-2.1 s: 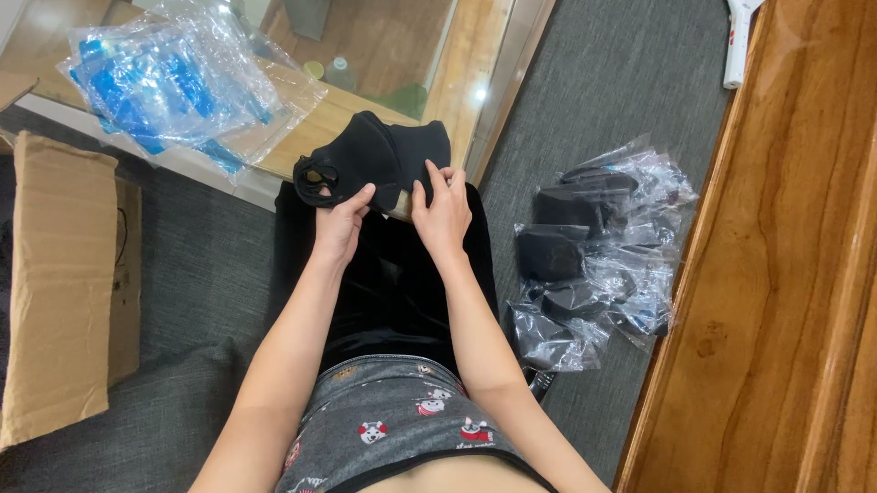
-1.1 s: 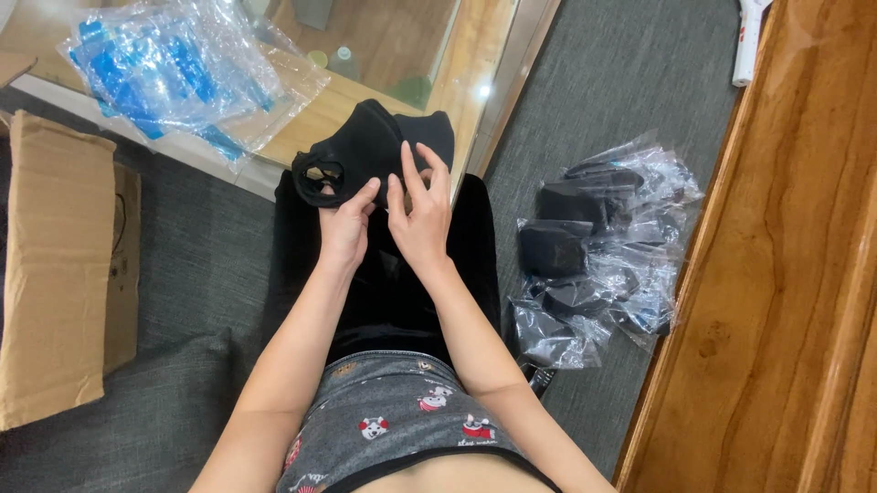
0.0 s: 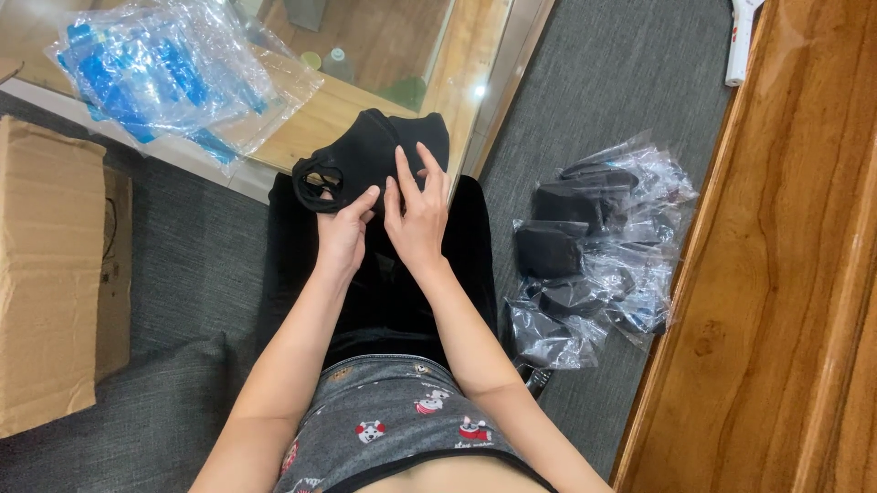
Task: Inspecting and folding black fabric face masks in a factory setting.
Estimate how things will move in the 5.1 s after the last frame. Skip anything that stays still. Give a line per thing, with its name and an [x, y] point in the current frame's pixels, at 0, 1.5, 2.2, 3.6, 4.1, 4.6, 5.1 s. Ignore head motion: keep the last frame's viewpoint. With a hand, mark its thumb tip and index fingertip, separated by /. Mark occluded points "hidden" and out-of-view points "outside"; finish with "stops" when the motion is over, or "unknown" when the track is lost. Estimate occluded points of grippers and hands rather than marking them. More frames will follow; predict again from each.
stack of black face masks: [351, 164] [307, 154] [348, 163] [344, 166] [344, 167] [347, 172] [316, 154]
black fabric face mask: hidden hidden hidden [363, 155] [363, 157] [373, 155] [418, 143]
left hand: [386, 185]/[355, 174] [335, 169]/[303, 158] [379, 177]/[347, 164] [381, 183]/[355, 172] [382, 183]/[360, 172] [387, 188]/[363, 167] [345, 173]/[314, 158]
right hand: [390, 177]/[398, 145] [441, 163]/[445, 163] [429, 172]/[432, 161] [383, 178]/[391, 166] [381, 181]/[387, 175] [396, 174]/[397, 173] [435, 160]/[438, 158]

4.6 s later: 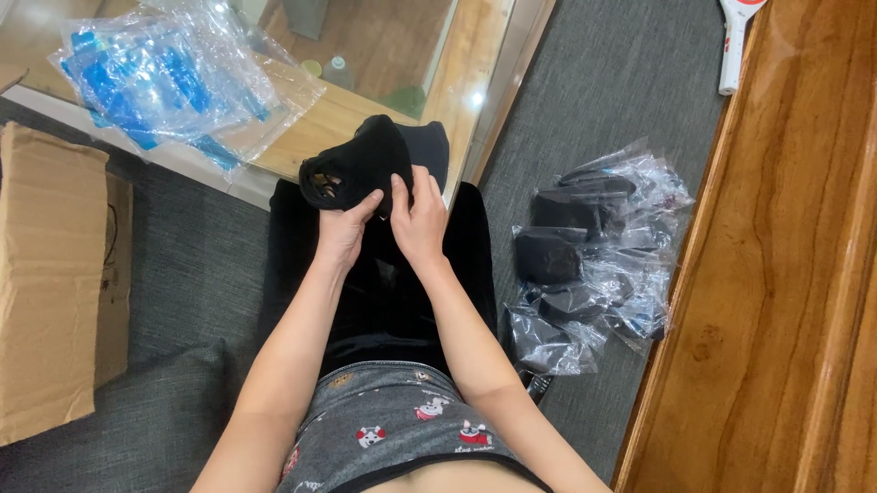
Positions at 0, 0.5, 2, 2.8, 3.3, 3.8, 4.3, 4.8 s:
stack of black face masks: [348, 175] [318, 157] [345, 164] [339, 167] [342, 168] [324, 159] [312, 161] [319, 160]
black fabric face mask: [374, 159] [419, 146] [419, 145] [419, 145] [419, 145] hidden hidden hidden
black fabric face mask: hidden hidden hidden [353, 159] [358, 160] [401, 145] [412, 155] [420, 143]
left hand: [388, 192]/[365, 171] [346, 176]/[316, 162] [374, 181]/[346, 168] [376, 185]/[354, 176] [374, 188]/[354, 173] [354, 178]/[329, 165] [336, 179]/[308, 167] [344, 185]/[318, 172]
right hand: [397, 177]/[398, 176] [436, 164]/[439, 162] [401, 183]/[407, 152] [374, 187]/[383, 163] [382, 177]/[384, 179] [418, 166]/[422, 166] [430, 177]/[440, 168] [410, 178]/[421, 146]

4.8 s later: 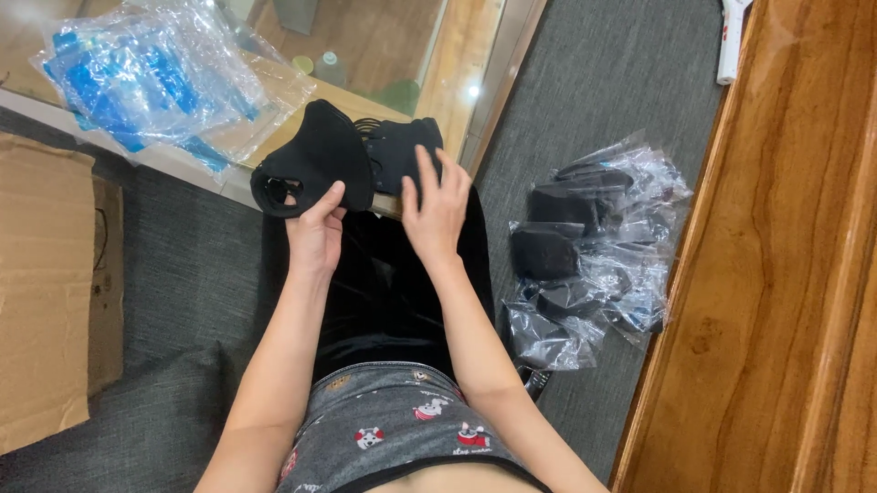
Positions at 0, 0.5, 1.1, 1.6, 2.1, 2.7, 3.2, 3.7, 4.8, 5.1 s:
stack of black face masks: [315, 162] [347, 165] [348, 167] [343, 168] [342, 174] [316, 160] [332, 161] [349, 166] stops
black fabric face mask: hidden hidden hidden [357, 161] [366, 157] [409, 153] [419, 145] stops
left hand: [341, 186]/[315, 173] [371, 184]/[347, 170] [373, 188]/[350, 178] [375, 187]/[352, 177] [380, 190]/[355, 176] [342, 185]/[314, 170] [363, 185]/[335, 169] [377, 189]/[351, 174] stops
right hand: [407, 179]/[418, 146] [400, 191]/[393, 165] [391, 185]/[399, 153] [374, 187]/[381, 166] [395, 174]/[395, 170] [432, 173]/[435, 167] [412, 175]/[424, 149] [404, 182]/[407, 161] [404, 188]/[399, 155] [390, 187]/[396, 157]

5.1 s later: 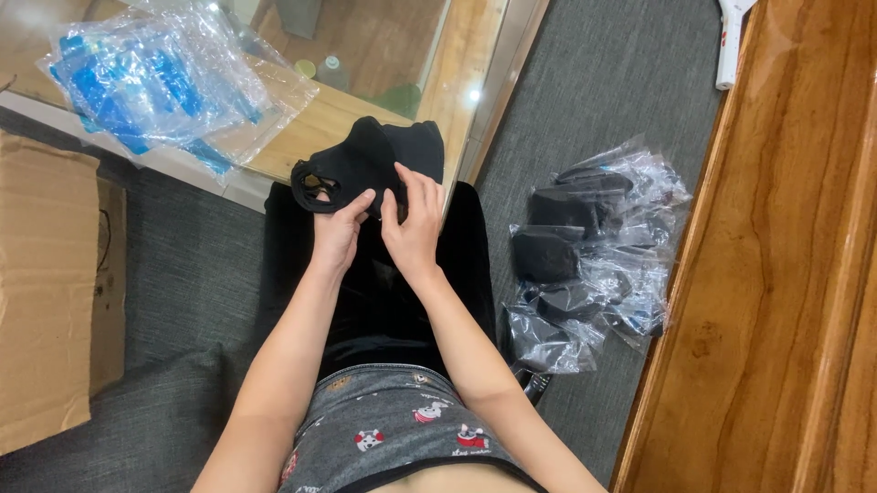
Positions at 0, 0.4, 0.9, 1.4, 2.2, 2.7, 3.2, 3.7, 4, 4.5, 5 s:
stack of black face masks: [349, 168] [351, 170] [349, 171] [346, 174] [307, 162] [349, 172] [351, 174] [352, 174] [352, 173] [350, 175] [314, 161]
black fabric face mask: hidden hidden [363, 164] [367, 167] [408, 160] [420, 151] [420, 151] [420, 151] [420, 151] [420, 151] hidden
black fabric face mask: hidden hidden hidden hidden hidden hidden hidden hidden hidden [367, 168] [386, 163]
left hand: [382, 188]/[355, 176] [382, 190]/[356, 176] [380, 194]/[357, 181] [381, 195]/[361, 176] [337, 182]/[308, 174] [379, 192]/[351, 172] [380, 196]/[354, 180] [380, 195]/[354, 180] [380, 196]/[354, 181] [383, 199]/[359, 178] [350, 184]/[325, 171]
right hand: [391, 189]/[397, 159] [386, 186]/[400, 161] [382, 186]/[396, 165] [387, 183]/[392, 181] [419, 183]/[434, 171] [413, 187]/[423, 169] [413, 186]/[423, 169] [397, 188]/[404, 161] [388, 192]/[400, 163] [392, 190]/[396, 188] [412, 178]/[416, 174]

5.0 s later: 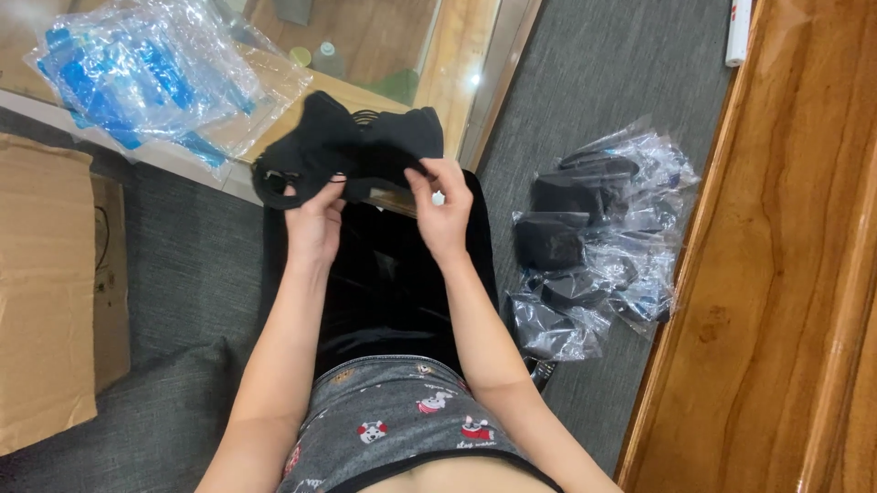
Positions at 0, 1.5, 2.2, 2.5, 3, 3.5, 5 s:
stack of black face masks: [308, 153] [325, 163] [356, 165] [358, 165] [360, 163] [362, 175] [321, 150]
black fabric face mask: [381, 153] [401, 142] hidden hidden hidden hidden hidden
black fabric face mask: hidden hidden hidden hidden hidden [380, 160] [411, 138]
left hand: [346, 176]/[319, 163] [355, 180]/[327, 167] [382, 194]/[358, 180] [385, 194]/[365, 179] [386, 188]/[364, 178] [396, 200]/[385, 190] [349, 165]/[316, 150]
right hand: [408, 168]/[412, 164] [387, 178]/[390, 146] [393, 166]/[401, 131] [385, 177]/[402, 135] [382, 186]/[397, 146] [390, 166]/[408, 119] [427, 166]/[442, 151]

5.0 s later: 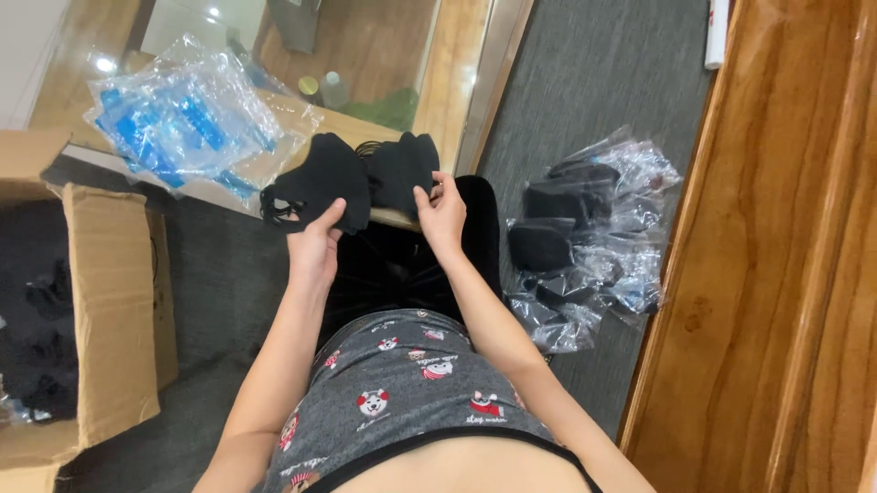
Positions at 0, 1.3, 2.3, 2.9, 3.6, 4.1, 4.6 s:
stack of black face masks: [322, 185] [354, 202] [347, 195] [283, 181] [313, 186] [325, 189] [353, 203]
black fabric face mask: hidden hidden [361, 183] [390, 178] [399, 172] stops
left hand: [346, 197]/[317, 184] [376, 213]/[356, 198] [378, 211]/[350, 196] [316, 183]/[275, 180] [342, 195]/[295, 194] [352, 198]/[315, 189] [373, 214]/[351, 196]
right hand: [417, 193]/[430, 179] [402, 183]/[408, 161] [382, 206]/[386, 204] [409, 201]/[407, 200] [409, 207]/[423, 182] [407, 206]/[413, 184] [405, 184]/[409, 164]

